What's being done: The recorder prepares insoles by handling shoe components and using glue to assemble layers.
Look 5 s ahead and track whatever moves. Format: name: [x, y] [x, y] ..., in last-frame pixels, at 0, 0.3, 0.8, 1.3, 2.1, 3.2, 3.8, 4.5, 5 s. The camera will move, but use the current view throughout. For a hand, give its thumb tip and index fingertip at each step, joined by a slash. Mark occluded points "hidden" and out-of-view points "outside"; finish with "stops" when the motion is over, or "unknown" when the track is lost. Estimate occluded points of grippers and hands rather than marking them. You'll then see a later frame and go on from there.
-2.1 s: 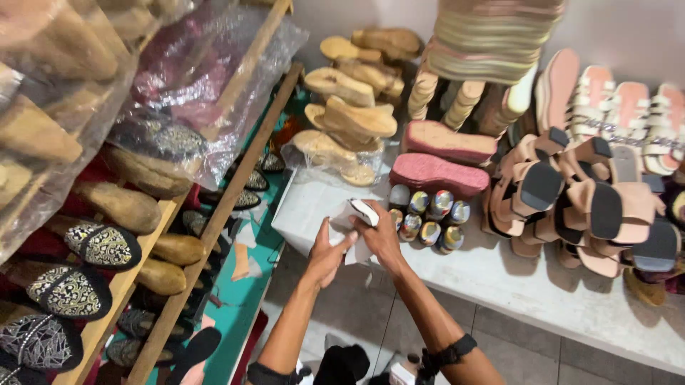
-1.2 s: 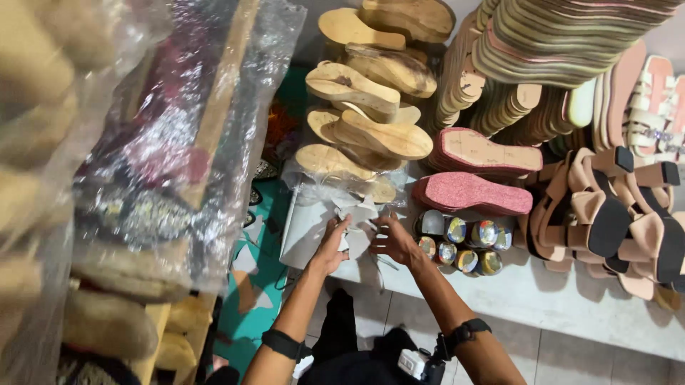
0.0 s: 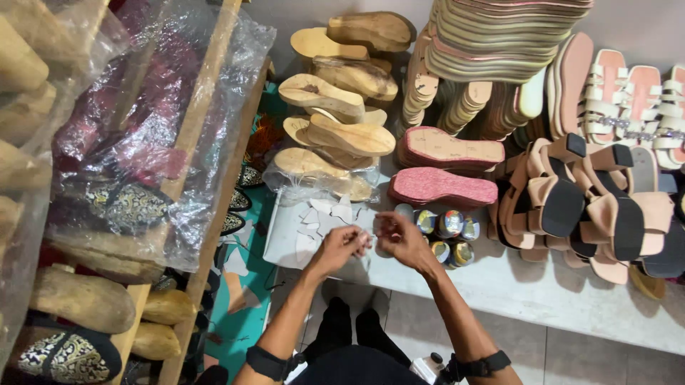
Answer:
stack of white cut pieces: [236, 262] [236, 262] [236, 262] [236, 262] hidden [183, 215] [190, 222] [185, 225] [189, 243]
thin grey trim strip: [369, 242] [378, 238] [393, 267] [329, 288] [194, 232] hidden hidden hidden hidden
left hand: [365, 239]/[369, 244] [370, 207]/[380, 214] [407, 277]/[401, 259] [309, 285]/[322, 285] [200, 235]/[197, 231] [183, 206]/[176, 202] [183, 220]/[181, 216] [176, 215]/[182, 215] [181, 232]/[182, 233]
right hand: [379, 235]/[383, 223] [372, 257]/[376, 256] [402, 237]/[396, 230] [344, 276]/[334, 274] [192, 241]/[193, 229] [177, 174]/[178, 156] [179, 154]/[185, 142] [186, 218]/[189, 212] [197, 219]/[199, 211]

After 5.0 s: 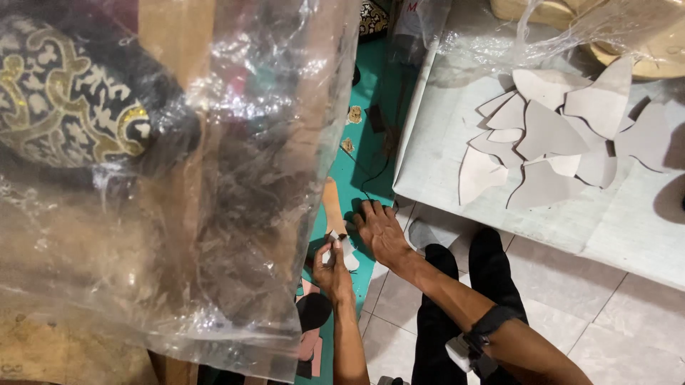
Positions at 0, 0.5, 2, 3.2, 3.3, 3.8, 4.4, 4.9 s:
stack of white cut pieces: [342, 253] [345, 245] [381, 272] outside outside [641, 253] outside outside
left hand: [337, 244]/[334, 244] [338, 234]/[335, 234] [350, 273]/[349, 260] outside outside [576, 257]/[555, 226] [667, 283]/[644, 268] outside
right hand: [360, 230]/[359, 216] [324, 204]/[320, 193] [415, 294]/[408, 260] outside outside [662, 274]/[664, 243] outside outside

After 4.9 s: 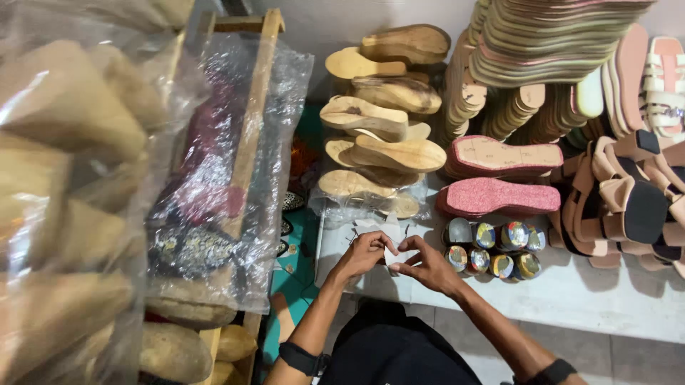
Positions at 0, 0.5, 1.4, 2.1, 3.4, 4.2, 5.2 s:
stack of white cut pieces: [392, 255] [386, 261] [367, 243] [395, 241] [380, 240] [394, 242] [364, 244]
left hand: [385, 250]/[392, 248] [380, 256]/[378, 249] [368, 246]/[365, 230] [392, 238]/[396, 233] [371, 235]/[369, 234] [392, 242]/[390, 241] [355, 249]/[353, 243]
right hand: [395, 264]/[403, 248] [397, 257]/[407, 258] [412, 229]/[413, 228] [405, 241]/[412, 233] [410, 233]/[409, 232] [404, 242]/[408, 232] [397, 241]/[390, 234]

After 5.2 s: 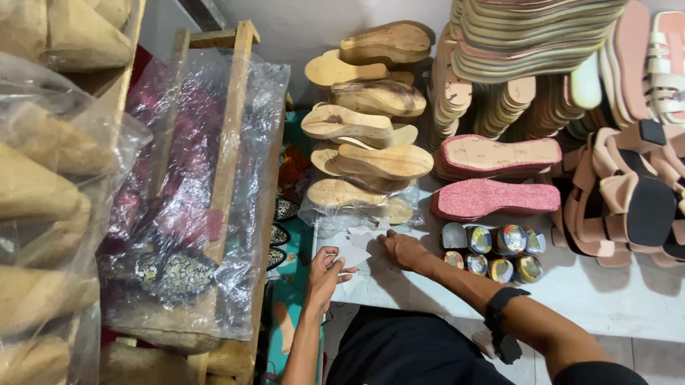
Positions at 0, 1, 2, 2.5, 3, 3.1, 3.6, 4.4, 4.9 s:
stack of white cut pieces: [351, 255] [369, 251] [381, 259] [386, 267] [382, 282] [382, 280] [367, 264] [354, 279] [351, 275]
left hand: [342, 260]/[340, 254] [359, 254]/[360, 247] [372, 261]/[377, 257] [374, 262]/[375, 260] [376, 265]/[379, 265] [377, 270]/[380, 264] [357, 274]/[354, 262] [347, 284]/[347, 273] [344, 282]/[344, 272]
right hand: [387, 250]/[380, 242] [403, 255]/[401, 250] [395, 262]/[396, 247] [397, 262]/[396, 249] [393, 286]/[382, 266] [394, 285]/[384, 266] [407, 264]/[404, 250] [381, 277]/[368, 259] [394, 255]/[389, 245]

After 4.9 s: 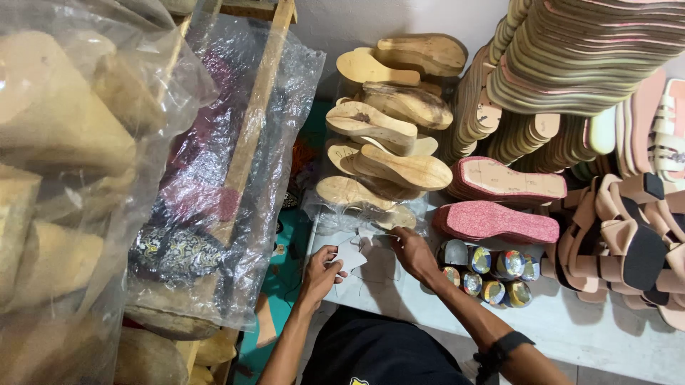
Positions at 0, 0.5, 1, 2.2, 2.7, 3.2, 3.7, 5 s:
stack of white cut pieces: [349, 257] [376, 260] [387, 250] [390, 256] [398, 253] [386, 254] [365, 251] [387, 254]
left hand: [341, 263]/[341, 253] [370, 257]/[372, 249] [378, 244]/[383, 248] [383, 258]/[388, 250] [383, 251]/[382, 246] [372, 256]/[373, 249] [353, 253]/[354, 243] [373, 253]/[379, 246]
right hand: [394, 243]/[389, 233] [413, 244]/[409, 245] [412, 247]/[412, 249] [402, 260]/[401, 248] [406, 270]/[409, 249] [402, 274]/[401, 256] [416, 243]/[394, 228] [398, 257]/[401, 239]

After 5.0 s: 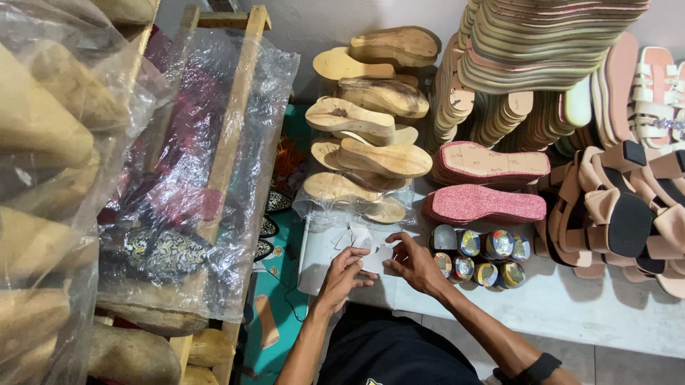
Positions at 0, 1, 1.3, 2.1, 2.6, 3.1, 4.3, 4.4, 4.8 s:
stack of white cut pieces: [376, 260] [378, 257] [379, 257] [371, 258] [346, 263] [346, 265] [377, 263] stops
left hand: [362, 260]/[368, 254] [364, 257]/[368, 250] [366, 261]/[368, 253] [361, 264]/[362, 255] [333, 270]/[332, 260] [332, 274]/[331, 263] [364, 266]/[367, 260] stops
right hand: [387, 262]/[388, 244] [384, 271]/[388, 245] [384, 272]/[385, 246] [385, 270]/[385, 257] [380, 269]/[382, 250] [390, 249]/[390, 243] [385, 278]/[391, 257] stops

